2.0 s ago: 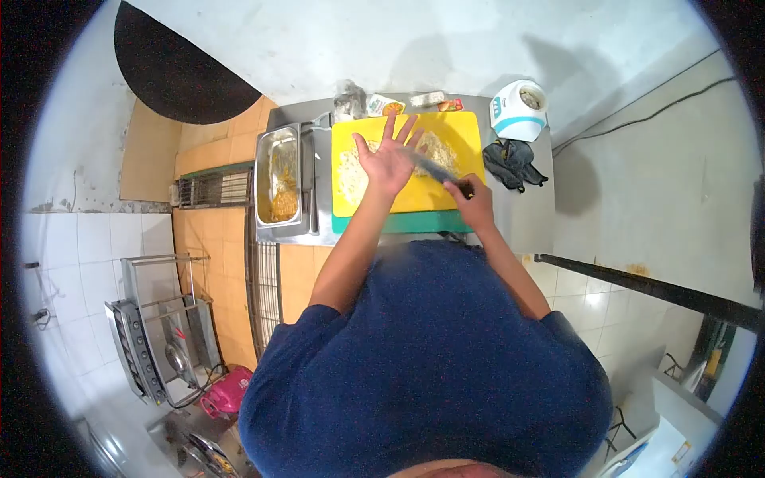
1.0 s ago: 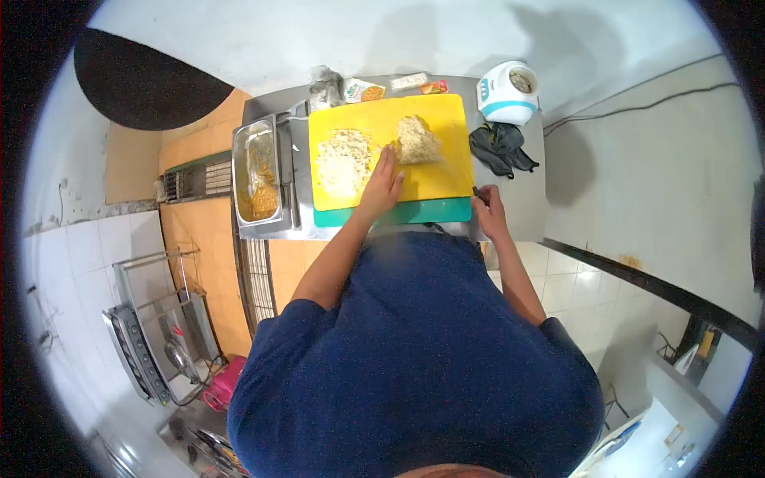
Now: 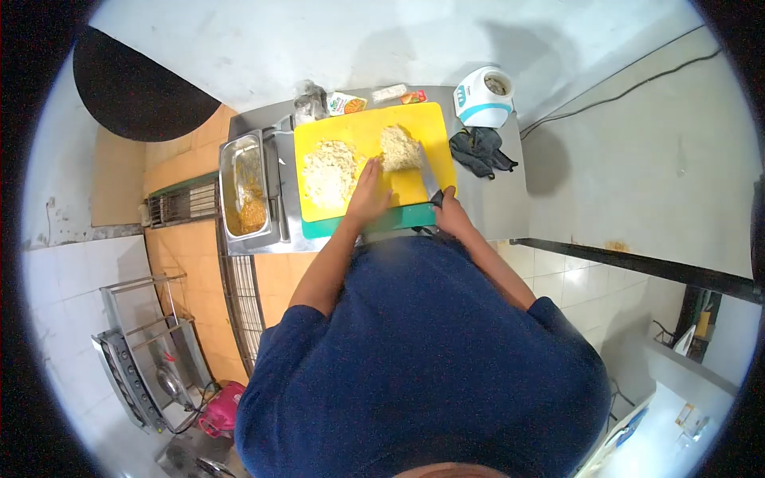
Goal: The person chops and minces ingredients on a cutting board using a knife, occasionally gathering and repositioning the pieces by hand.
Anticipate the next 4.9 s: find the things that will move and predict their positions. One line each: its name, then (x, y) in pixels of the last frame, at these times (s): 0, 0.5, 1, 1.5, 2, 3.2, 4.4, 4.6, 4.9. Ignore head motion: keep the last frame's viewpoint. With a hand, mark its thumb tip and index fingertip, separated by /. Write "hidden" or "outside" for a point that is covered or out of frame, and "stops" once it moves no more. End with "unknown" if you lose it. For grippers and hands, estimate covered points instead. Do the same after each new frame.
black-handled kitchen knife: (432, 186) (428, 180) (449, 169) (430, 175) (429, 177) (451, 151) (392, 181) (390, 184) (385, 179)
right hand: (436, 209)/(448, 194) (437, 204)/(447, 188) (451, 183)/(461, 181) (433, 189)/(443, 181) (431, 194)/(439, 183) (451, 164)/(459, 156) (399, 197)/(405, 187) (396, 199)/(400, 189) (391, 193)/(394, 184)

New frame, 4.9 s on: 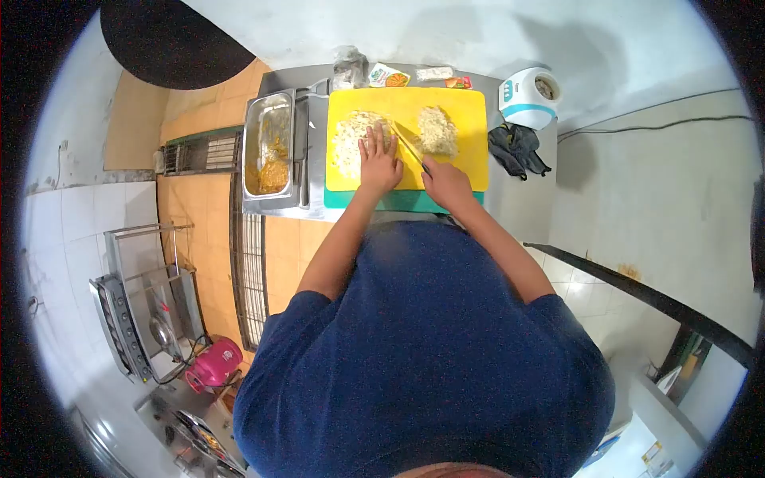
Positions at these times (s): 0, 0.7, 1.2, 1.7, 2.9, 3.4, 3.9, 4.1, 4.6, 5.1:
black-handled kitchen knife: (420, 160) (419, 159) (418, 159) (421, 157) (431, 166) (430, 165) (422, 161) (424, 161) (421, 156) (445, 163)
left hand: (400, 160)/(392, 135) (399, 162)/(391, 138) (399, 163)/(392, 139) (398, 164)/(390, 139) (393, 139)/(393, 132) stops
right hand: (424, 176)/(429, 167) (424, 175)/(428, 168) (426, 174)/(427, 167) (427, 173)/(431, 164) (437, 180)/(443, 166) (434, 179)/(440, 172) (428, 173)/(429, 166) (427, 172)/(431, 166) (426, 168)/(429, 159) (451, 170)/(456, 170)

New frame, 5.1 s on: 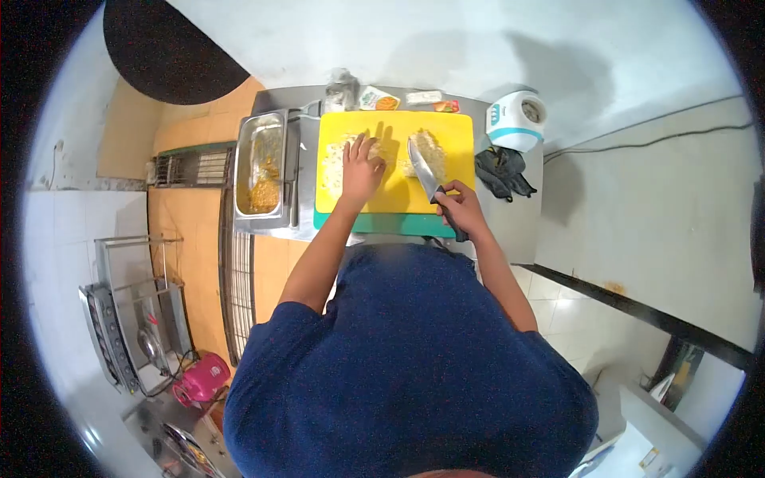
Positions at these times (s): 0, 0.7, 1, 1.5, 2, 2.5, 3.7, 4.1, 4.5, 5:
black-handled kitchen knife: (433, 188) (463, 198) (459, 198) (465, 191) (457, 191) (449, 182) (442, 183) (440, 179) stops
left hand: (386, 166)/(386, 163) (423, 160)/(428, 141) (408, 165)/(406, 151) (416, 187)/(408, 164) (423, 180)/(413, 154) (417, 186)/(408, 154) (418, 195)/(408, 153) (418, 196)/(407, 153) unknown
right hand: (439, 194)/(443, 194) (468, 204)/(472, 204) (463, 212)/(473, 208) (465, 203)/(474, 198) (460, 206)/(470, 201) (450, 199)/(460, 197) (444, 197)/(451, 199) (442, 192)/(450, 195) (447, 193)/(450, 192) (440, 191)/(448, 191)

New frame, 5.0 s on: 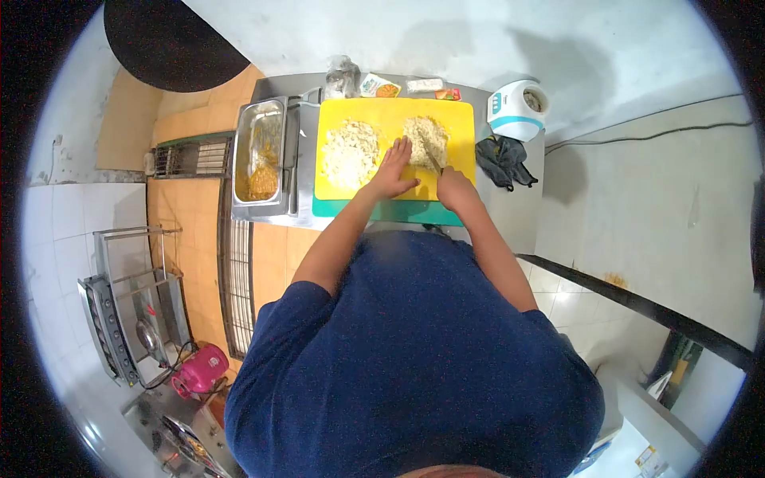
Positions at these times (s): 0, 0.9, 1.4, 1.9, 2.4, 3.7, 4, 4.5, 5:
black-handled kitchen knife: (435, 165) (432, 173) (441, 169) (450, 160) (450, 164) (459, 183) (452, 171) (466, 179) (445, 170)
right hand: (440, 178)/(448, 178) (435, 189)/(441, 188) (443, 181)/(449, 182) (451, 172)/(460, 173) (451, 171)/(460, 173) (460, 193)/(475, 195) (454, 186)/(472, 180) (471, 197)/(490, 193) (450, 193)/(468, 186)

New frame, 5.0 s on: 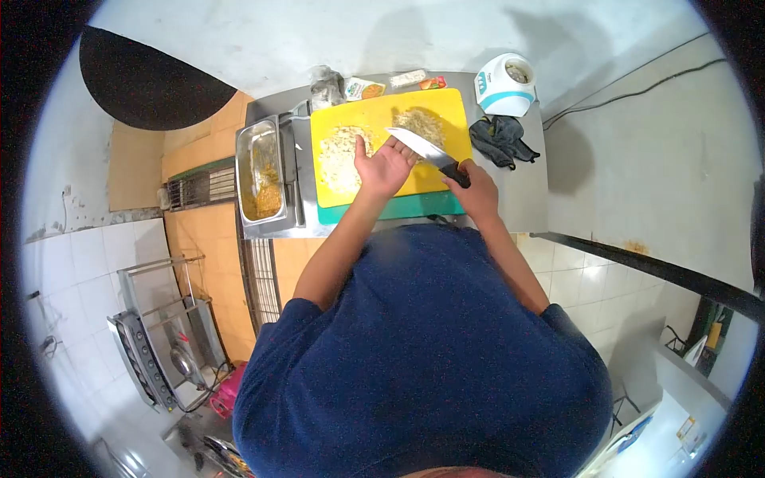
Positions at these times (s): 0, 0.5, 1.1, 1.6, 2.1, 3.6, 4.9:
black-handled kitchen knife: (438, 159) (451, 157) (461, 124) (447, 134) (447, 147) (448, 140) (452, 162)
left hand: (355, 134)/(406, 126) (358, 139)/(402, 134) (380, 127)/(380, 122) (410, 132)/(399, 118) (422, 157)/(412, 132) (404, 126)/(406, 114) (397, 152)/(401, 116)
right hand: (446, 180)/(463, 171) (454, 175)/(470, 170) (464, 130)/(476, 131) (454, 143)/(466, 145) (456, 161)/(465, 158) (456, 151)/(463, 147) (462, 173)/(464, 178)

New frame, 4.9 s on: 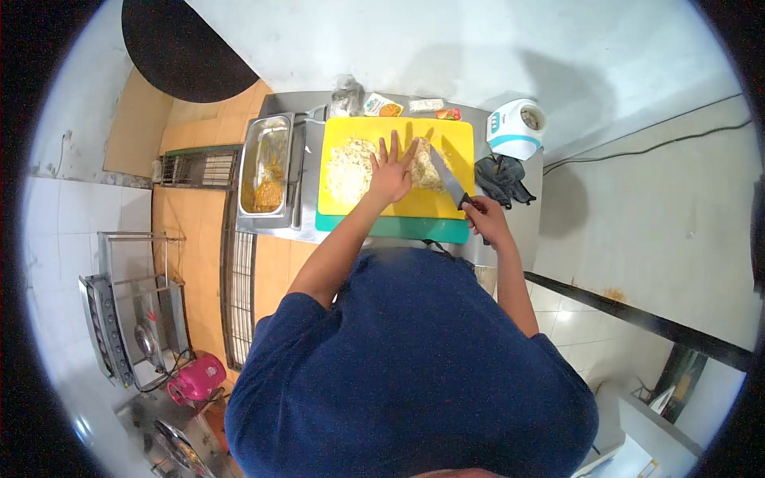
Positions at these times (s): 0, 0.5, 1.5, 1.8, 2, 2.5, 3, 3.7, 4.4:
black-handled kitchen knife: (457, 192) (440, 195) (469, 186) (464, 201) (451, 199) (443, 188) (444, 185) (441, 181) (442, 188)
left hand: (405, 174)/(417, 141) (403, 182)/(422, 154) (407, 173)/(400, 137) (416, 180)/(406, 150) stops
right hand: (464, 205)/(465, 210) (447, 204)/(446, 207) (472, 202)/(479, 202) (463, 215)/(471, 217) (448, 213)/(457, 214) (441, 204)/(451, 202) (444, 199)/(455, 193) (442, 191)/(448, 194) (442, 198)/(450, 198)

